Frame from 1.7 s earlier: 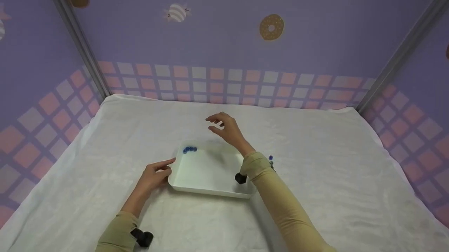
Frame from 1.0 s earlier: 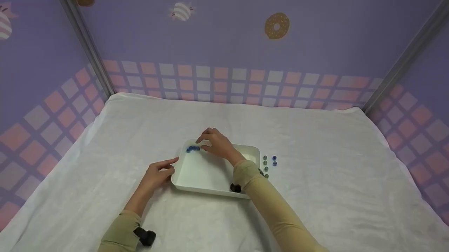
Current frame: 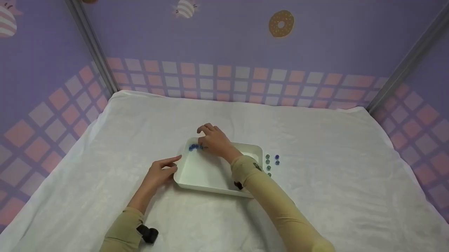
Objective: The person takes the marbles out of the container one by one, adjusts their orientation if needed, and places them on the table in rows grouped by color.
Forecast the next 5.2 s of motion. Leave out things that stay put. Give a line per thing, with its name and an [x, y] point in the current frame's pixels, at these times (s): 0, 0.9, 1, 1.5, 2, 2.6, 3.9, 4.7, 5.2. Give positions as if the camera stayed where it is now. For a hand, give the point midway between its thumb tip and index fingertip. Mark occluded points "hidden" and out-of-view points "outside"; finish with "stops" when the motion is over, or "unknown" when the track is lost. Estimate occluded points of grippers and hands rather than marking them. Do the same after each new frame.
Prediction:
blue glass marble: [201, 147] [200, 148] [200, 148] [201, 148] [202, 147] [220, 142] [280, 166] stops
right hand: [199, 142] [198, 147] [198, 147] [200, 148] [201, 145] [218, 140] [278, 163] stops

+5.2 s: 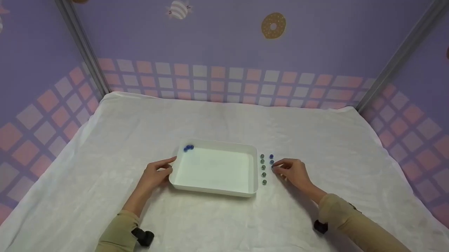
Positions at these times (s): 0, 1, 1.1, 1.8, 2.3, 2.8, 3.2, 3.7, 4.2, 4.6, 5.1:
right hand: [270, 164] [270, 165] [270, 165] [271, 167] [272, 168] [273, 169] [273, 163] [275, 151] [264, 142] [246, 136] [226, 131]

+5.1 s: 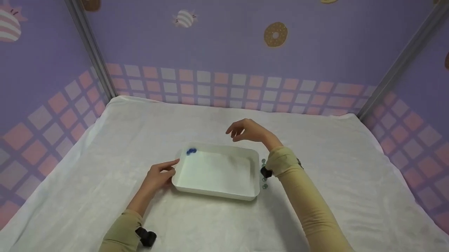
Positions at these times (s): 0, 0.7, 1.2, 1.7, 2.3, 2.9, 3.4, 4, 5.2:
blue glass marble: [194, 150] [194, 150] [194, 150] [195, 151] [197, 153] [199, 157] [203, 163] [208, 170] [220, 164]
right hand: [227, 135] [199, 141] [191, 149] [191, 151] [194, 150] [196, 153] [201, 159] [206, 167] [217, 163]

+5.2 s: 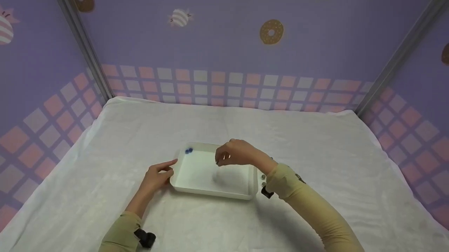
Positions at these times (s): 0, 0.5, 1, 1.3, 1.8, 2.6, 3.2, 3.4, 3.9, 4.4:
blue glass marble: [217, 163] [237, 150] [264, 156] [271, 163] [273, 173] [273, 175] stops
right hand: [215, 162] [235, 149] [260, 155] [268, 163] [269, 173] [269, 175] [269, 175] [269, 176] [269, 176] [272, 180]

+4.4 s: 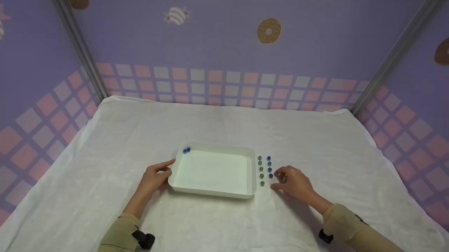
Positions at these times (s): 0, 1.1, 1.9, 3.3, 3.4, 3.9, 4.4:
right hand: [270, 179] [277, 173] [277, 170] [257, 139] [252, 136] [225, 131] [204, 133]

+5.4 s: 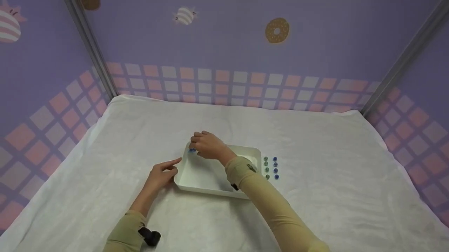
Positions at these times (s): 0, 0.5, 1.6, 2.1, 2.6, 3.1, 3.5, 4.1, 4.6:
blue glass marble: hidden hidden [200, 155] [203, 158] [206, 158] [213, 149] [232, 140] [258, 149] [275, 163]
right hand: [193, 147] [193, 144] [199, 151] [201, 155] [204, 155] [211, 147] [228, 139] [256, 149] [271, 162]

